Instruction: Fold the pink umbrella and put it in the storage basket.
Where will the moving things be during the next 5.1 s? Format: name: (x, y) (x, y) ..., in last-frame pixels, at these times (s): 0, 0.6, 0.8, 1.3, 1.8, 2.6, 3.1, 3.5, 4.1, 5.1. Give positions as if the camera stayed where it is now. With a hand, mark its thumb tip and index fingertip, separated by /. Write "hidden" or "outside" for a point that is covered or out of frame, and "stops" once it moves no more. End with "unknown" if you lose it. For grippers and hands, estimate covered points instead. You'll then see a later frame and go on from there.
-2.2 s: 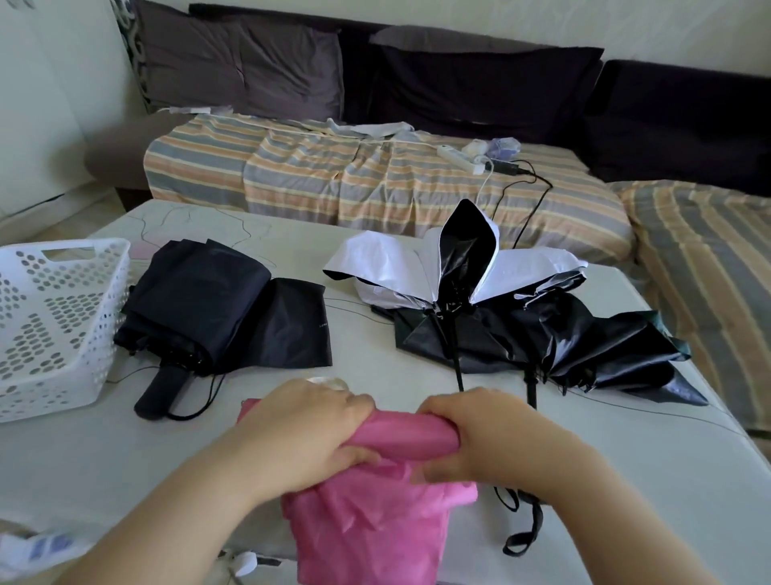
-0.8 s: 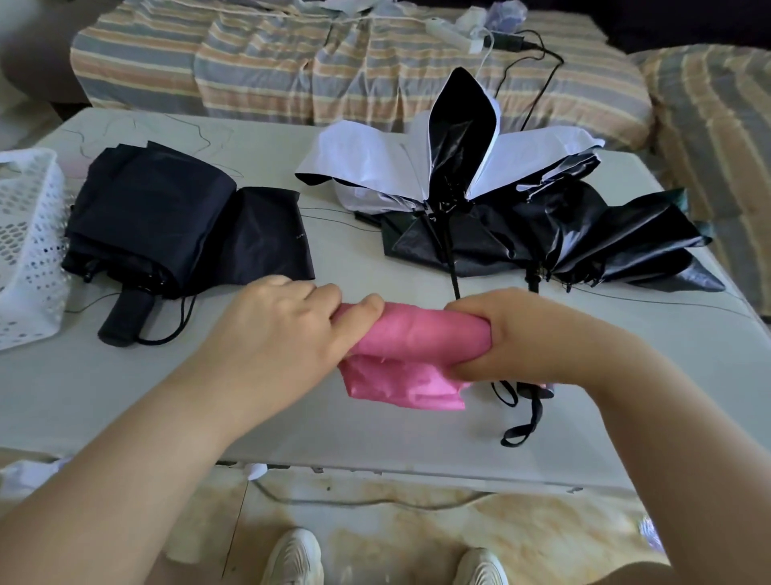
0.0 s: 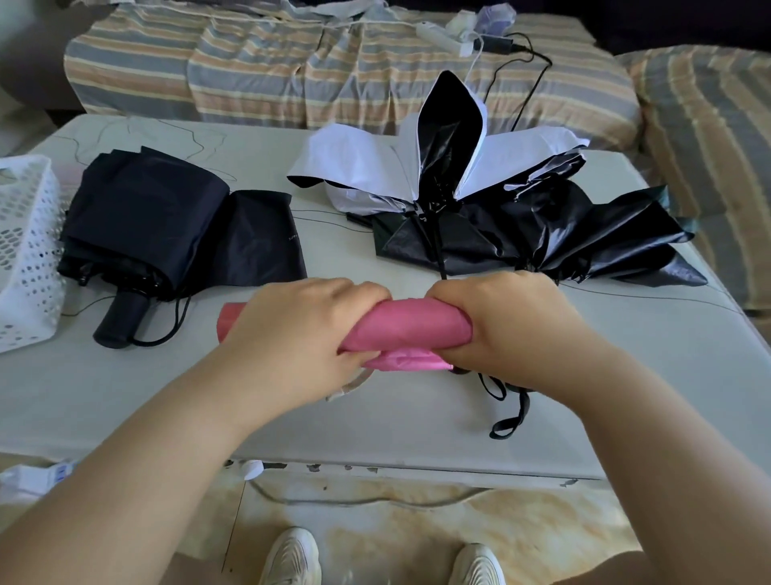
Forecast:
pink umbrella: (388, 326) (389, 336) (386, 337) (388, 337) (383, 337) (352, 272) (353, 273) (355, 282) (380, 328) (366, 317)
left hand: (370, 347)/(387, 315) (369, 363)/(402, 309) (387, 359)/(404, 296) (412, 363)/(366, 332) (390, 327)/(379, 300) (356, 289)/(355, 276) (352, 280)/(346, 276) (363, 299)/(347, 280) (390, 338)/(393, 290) (369, 355)/(348, 321)
right hand: (436, 332)/(432, 319) (424, 339)/(421, 322) (448, 346)/(424, 324) (407, 349)/(427, 335) (400, 363)/(419, 331) (429, 267)/(423, 271) (396, 310)/(388, 325) (405, 337)/(382, 324) (396, 312)/(392, 312) (373, 284)/(372, 288)

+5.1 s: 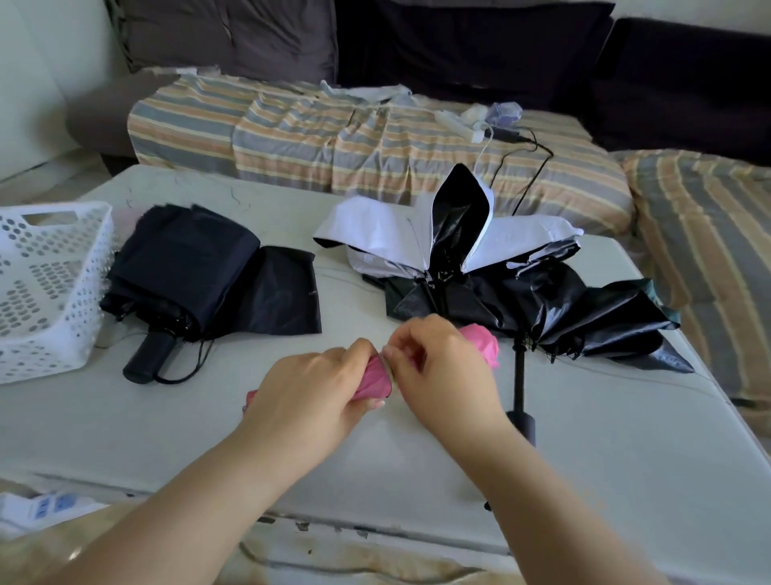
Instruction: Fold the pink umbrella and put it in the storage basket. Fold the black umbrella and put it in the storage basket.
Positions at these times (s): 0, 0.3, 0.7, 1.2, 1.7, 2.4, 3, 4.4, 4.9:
pink umbrella: (375, 376) (290, 323) outside outside (7, 296) outside (54, 277) stops
black umbrella: (189, 279) (189, 279) (189, 279) (189, 279) (189, 279) (189, 279) (229, 281) (436, 279) (415, 276)
white perforated storage basket: (34, 292) (34, 292) (34, 292) (43, 295) (110, 301) (81, 302) stops
left hand: (376, 414)/(361, 380) (311, 333)/(286, 330) outside outside outside/(8, 289) (77, 261)/(76, 237) (235, 320)/(203, 276) (430, 344)/(411, 279) (386, 307)/(382, 271)
right hand: (386, 349)/(385, 353) (295, 309)/(301, 295) (121, 307)/(122, 287) (56, 331)/(50, 314) (133, 431)/(100, 406) (178, 341)/(167, 298) (346, 347)/(339, 333) (411, 292)/(426, 290) (473, 288)/(466, 298)

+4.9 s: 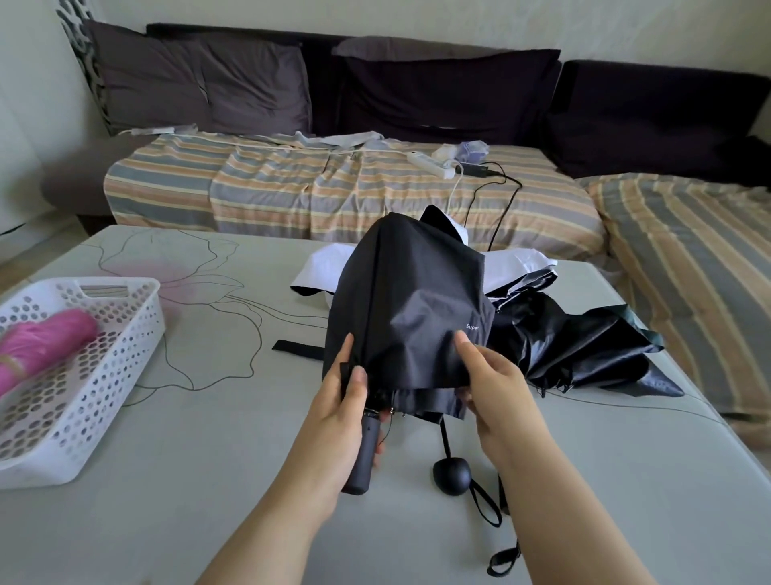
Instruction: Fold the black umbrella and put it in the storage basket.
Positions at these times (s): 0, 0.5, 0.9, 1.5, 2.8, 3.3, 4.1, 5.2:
black umbrella: (392, 326) (359, 322) (345, 315) (352, 321) (324, 327) (315, 329) (353, 328) (376, 332)
left hand: (363, 363)/(356, 325) (346, 358)/(324, 317) (385, 374)/(316, 311) (348, 398)/(315, 320) (367, 383)/(308, 316) (332, 379)/(305, 316) (376, 388)/(396, 356) (390, 397)/(394, 424)
right hand: (451, 334)/(447, 342) (410, 352)/(402, 367) (400, 359)/(387, 377) (462, 315)/(455, 351) (406, 328)/(380, 351) (394, 330)/(388, 336) (309, 415)/(305, 334) (373, 352)/(442, 274)

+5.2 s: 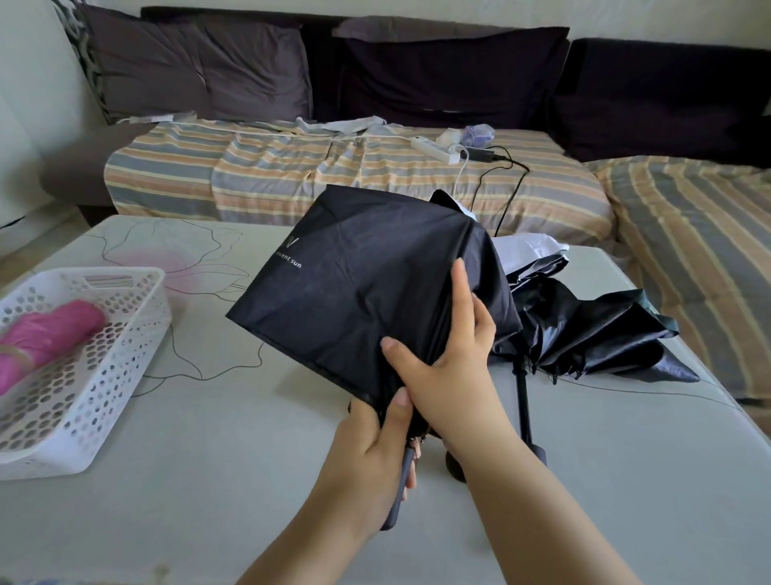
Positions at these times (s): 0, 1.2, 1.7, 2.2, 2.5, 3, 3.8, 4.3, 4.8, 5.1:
black umbrella: (404, 314) (417, 340) (426, 355) (430, 352) (416, 359) (405, 355) (446, 323) (425, 322) (419, 334) (418, 351)
left hand: (406, 385)/(409, 411) (403, 399)/(401, 376) (452, 472)/(411, 360) (458, 462)/(392, 350) (411, 399)/(416, 432) (377, 383)/(430, 458) (451, 445)/(405, 347) (443, 390)/(413, 343) (402, 393)/(404, 383) (380, 389)/(377, 348)
right hand: (386, 339)/(457, 258) (509, 288)/(504, 306) (534, 284)/(497, 300) (562, 263)/(501, 267) (468, 290)/(419, 281) (378, 355)/(353, 316) (422, 351)/(501, 265) (410, 317)/(477, 255) (520, 288)/(530, 277) (572, 274)/(535, 281)

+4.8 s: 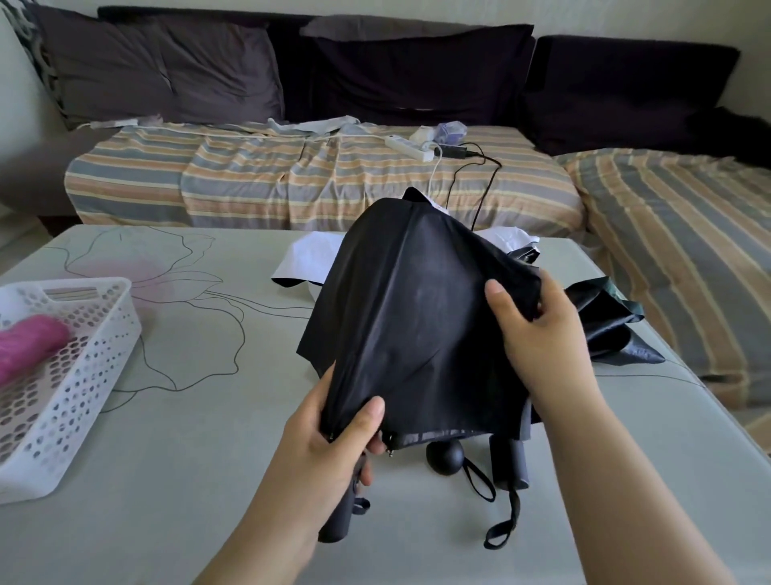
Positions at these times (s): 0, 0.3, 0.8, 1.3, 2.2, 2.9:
black umbrella: (392, 332) (391, 348) (392, 349) (381, 348) (417, 370) (397, 354)
left hand: (376, 391)/(378, 381) (354, 388)/(351, 347) (353, 389)/(339, 346) (381, 429)/(337, 344) (377, 451)/(385, 370) (360, 434)/(364, 352)
right hand: (488, 281)/(498, 270) (536, 265)/(501, 274) (514, 279)/(463, 294) (513, 264)/(453, 272) (500, 297)/(496, 304) (546, 270)/(546, 282)

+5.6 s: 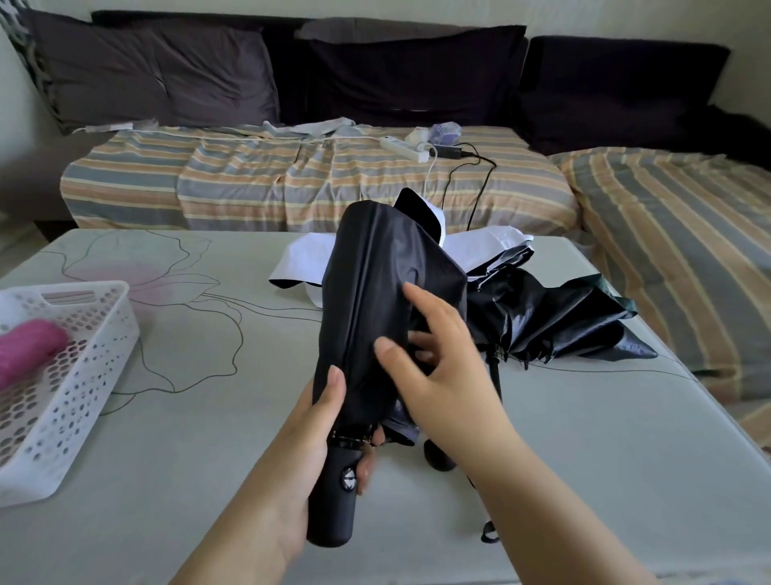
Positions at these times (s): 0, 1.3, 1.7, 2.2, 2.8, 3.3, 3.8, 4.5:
black umbrella: (367, 338) (396, 348) (416, 370) (421, 370) (429, 376) (431, 370) (406, 359) (385, 335)
left hand: (351, 372)/(374, 403) (367, 399)/(359, 349) (386, 443)/(380, 366) (385, 440)/(382, 365) (395, 450)/(389, 371) (395, 449)/(387, 371) (377, 426)/(374, 368) (370, 388)/(349, 333)
right hand: (385, 336)/(410, 275) (520, 294)/(510, 254) (501, 347)/(481, 346) (502, 308)/(500, 314) (488, 313)/(497, 292) (511, 316)/(513, 233) (524, 308)/(489, 265) (497, 282)/(468, 284)

